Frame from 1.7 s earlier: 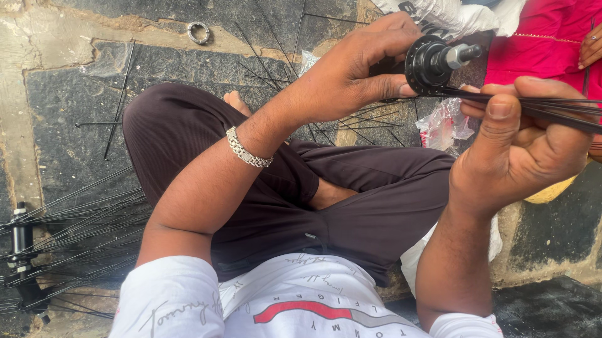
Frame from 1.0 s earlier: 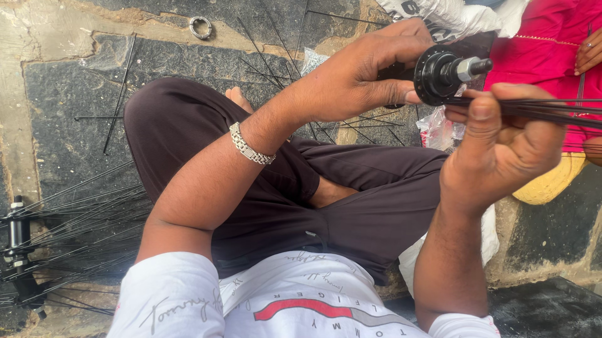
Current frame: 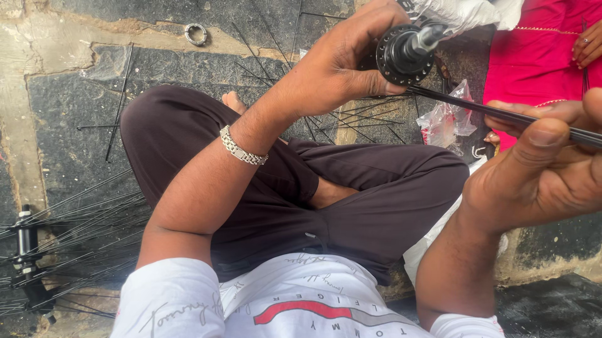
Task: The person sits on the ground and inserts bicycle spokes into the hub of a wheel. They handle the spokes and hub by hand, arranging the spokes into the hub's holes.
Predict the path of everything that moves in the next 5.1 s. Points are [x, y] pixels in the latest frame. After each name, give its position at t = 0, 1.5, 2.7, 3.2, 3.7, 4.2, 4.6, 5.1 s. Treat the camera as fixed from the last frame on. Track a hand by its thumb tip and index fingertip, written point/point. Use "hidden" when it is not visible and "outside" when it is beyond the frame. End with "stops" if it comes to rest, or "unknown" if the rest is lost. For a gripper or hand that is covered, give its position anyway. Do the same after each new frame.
black bicycle wheel hub: [404, 54] [409, 59] [408, 52] [409, 69] [413, 50] [413, 53] [416, 51] [410, 49]
bundle of black spokes: [522, 121] [535, 114] [527, 132] [513, 124] [510, 120] [456, 123] [506, 131] [415, 103]
left hand: [406, 95]/[407, 51] [406, 101]/[413, 51] [404, 91]/[413, 36] [405, 105]/[411, 56] [402, 82]/[411, 45] [403, 84]/[412, 39] [403, 82]/[413, 38] [401, 83]/[407, 41]
right hand: [539, 124]/[569, 104] [522, 88]/[542, 93] [510, 114]/[546, 108] [465, 116]/[495, 97] [449, 118]/[469, 103] [398, 109]/[412, 102] [497, 109]/[510, 114] [361, 99]/[365, 98]

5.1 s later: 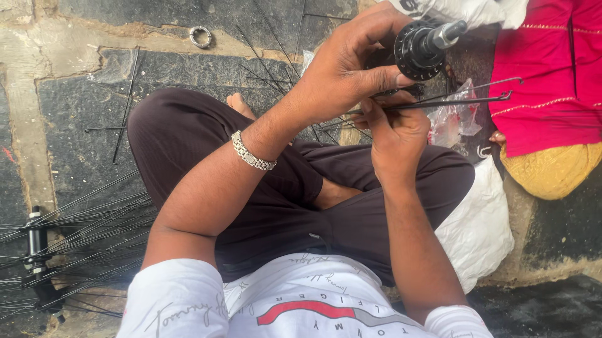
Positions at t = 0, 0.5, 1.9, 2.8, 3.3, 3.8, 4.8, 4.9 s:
black bicycle wheel hub: [420, 50] [407, 42] [412, 46] [421, 66] [423, 72] [424, 73] [425, 77] [424, 78]
bundle of black spokes: [423, 104] [452, 104] [532, 130] [535, 146] [536, 137] [532, 140] [524, 114] [523, 110]
left hand: [409, 85]/[416, 41] [395, 81]/[411, 29] [398, 77]/[408, 21] [405, 93]/[420, 46] [412, 101]/[424, 59] [412, 101]/[425, 62] [412, 103]/[427, 68] [412, 104]/[426, 70]
right hand: [367, 99]/[371, 98] [389, 95]/[403, 91] [597, 245]/[594, 247] [538, 146]/[552, 130] [530, 122]/[540, 115] [532, 136]/[544, 122] [500, 108]/[513, 95] [502, 105]/[523, 89]

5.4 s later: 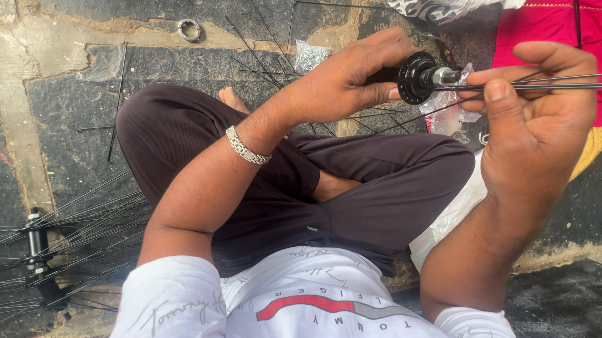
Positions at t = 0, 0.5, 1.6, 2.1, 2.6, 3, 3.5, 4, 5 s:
black bicycle wheel hub: [418, 78] [420, 65] [402, 40] [413, 51] [414, 68] [416, 80] [416, 86] [412, 87] [411, 52]
bundle of black spokes: [522, 86] [509, 93] [346, 187] [542, 148] [542, 140] [541, 128] [542, 119] [553, 125] hidden
left hand: [402, 100]/[420, 63] [405, 91]/[420, 55] [398, 76]/[407, 27] [403, 87]/[420, 47] [404, 101]/[425, 61] [403, 110]/[425, 66] [401, 113]/[424, 70] [399, 116]/[423, 76] [405, 84]/[406, 48]
right hand: [495, 83]/[527, 63] [446, 94]/[458, 82] [348, 178]/[349, 172] [530, 151]/[543, 146] [544, 155]/[563, 146] [542, 138]/[568, 125] [528, 118]/[557, 98] [562, 138]/[587, 117] [395, 86]/[398, 79]

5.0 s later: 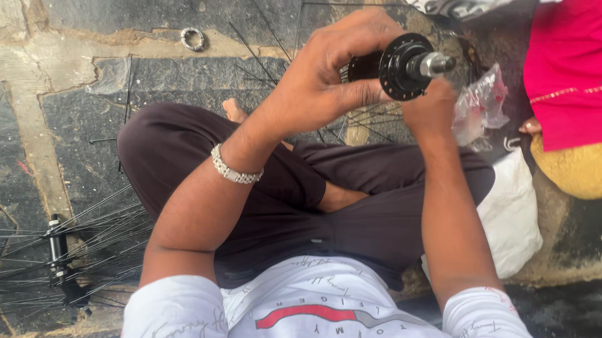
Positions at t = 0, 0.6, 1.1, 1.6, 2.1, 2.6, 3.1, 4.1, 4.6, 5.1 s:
black bicycle wheel hub: [404, 67] [383, 28] [383, 33] [388, 30] [383, 34] [388, 69] [392, 85] [409, 93] [406, 96] [410, 92]
bundle of black spokes: hidden [401, 73] [429, 70] [482, 91] [478, 117] [573, 159] [597, 232] outside [591, 220] outside
left hand: [397, 104]/[400, 60] [381, 66]/[381, 23] [382, 75]/[388, 28] [378, 63]/[396, 12] [366, 68]/[396, 18] [373, 95]/[390, 53] [378, 111]/[395, 73] [384, 118]/[414, 85] [390, 119]/[419, 86] [389, 117]/[419, 81]
right hand: [407, 81]/[411, 73] [395, 82]/[396, 78] [432, 80]/[431, 61] [474, 107]/[484, 82] [464, 121]/[480, 104] [575, 169]/[555, 146] [596, 242]/[580, 205] outside/[599, 195] [567, 198]/[534, 169] [589, 201]/[566, 159]

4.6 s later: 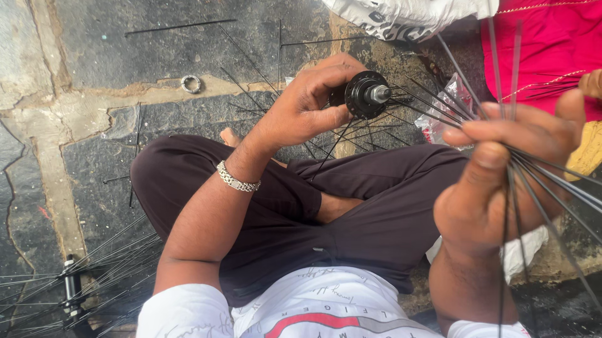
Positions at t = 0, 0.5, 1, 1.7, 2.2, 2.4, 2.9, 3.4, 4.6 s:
black bicycle wheel hub: [365, 95] [368, 91] [366, 96] [371, 97] [371, 119] [371, 132] [367, 111] [355, 111] [354, 113]
bundle of black spokes: [508, 150] [515, 141] [499, 151] [457, 139] [425, 134] [417, 148] [531, 167] [490, 166] [460, 139]
left hand: [356, 114]/[374, 86] [356, 113]/[373, 82] [356, 111]/[373, 75] [362, 111]/[377, 75] [362, 135]/[389, 77] [354, 145]/[394, 110] [367, 131]/[376, 91] [359, 132]/[379, 89] [371, 167]/[370, 97]
right hand: [481, 134]/[463, 124] [495, 131]/[479, 110] [476, 134]/[461, 128] [428, 120]/[425, 116] [399, 126]/[416, 127] [392, 131]/[410, 132] [525, 154]/[506, 153] [474, 157]/[458, 148] [439, 133]/[429, 126]

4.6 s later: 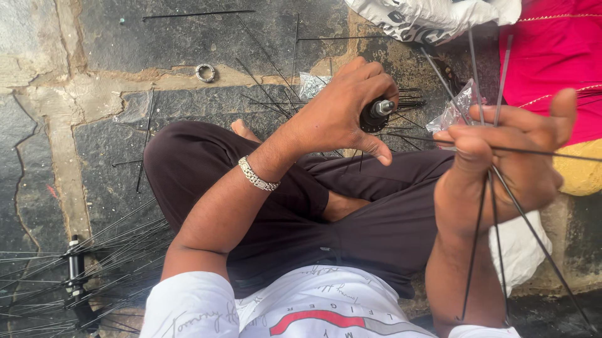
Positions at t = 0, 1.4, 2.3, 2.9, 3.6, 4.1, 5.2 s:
black bicycle wheel hub: [375, 115] [379, 115] [375, 125] [375, 138] [384, 129] stops
bundle of black spokes: [487, 150] [496, 161] [468, 182] [464, 159] [479, 123] [479, 152] [476, 154]
left hand: [388, 170]/[392, 100] [389, 149]/[413, 80] [379, 161]/[416, 64] [374, 187]/[425, 82] [394, 173]/[418, 107] [384, 169]/[432, 95] [384, 161]/[432, 94]
right hand: [469, 144]/[454, 134] [487, 150]/[453, 155] [433, 182]/[420, 172] [419, 161]/[412, 166] [457, 123]/[437, 142] [452, 149]/[435, 156] [438, 147]/[426, 163]

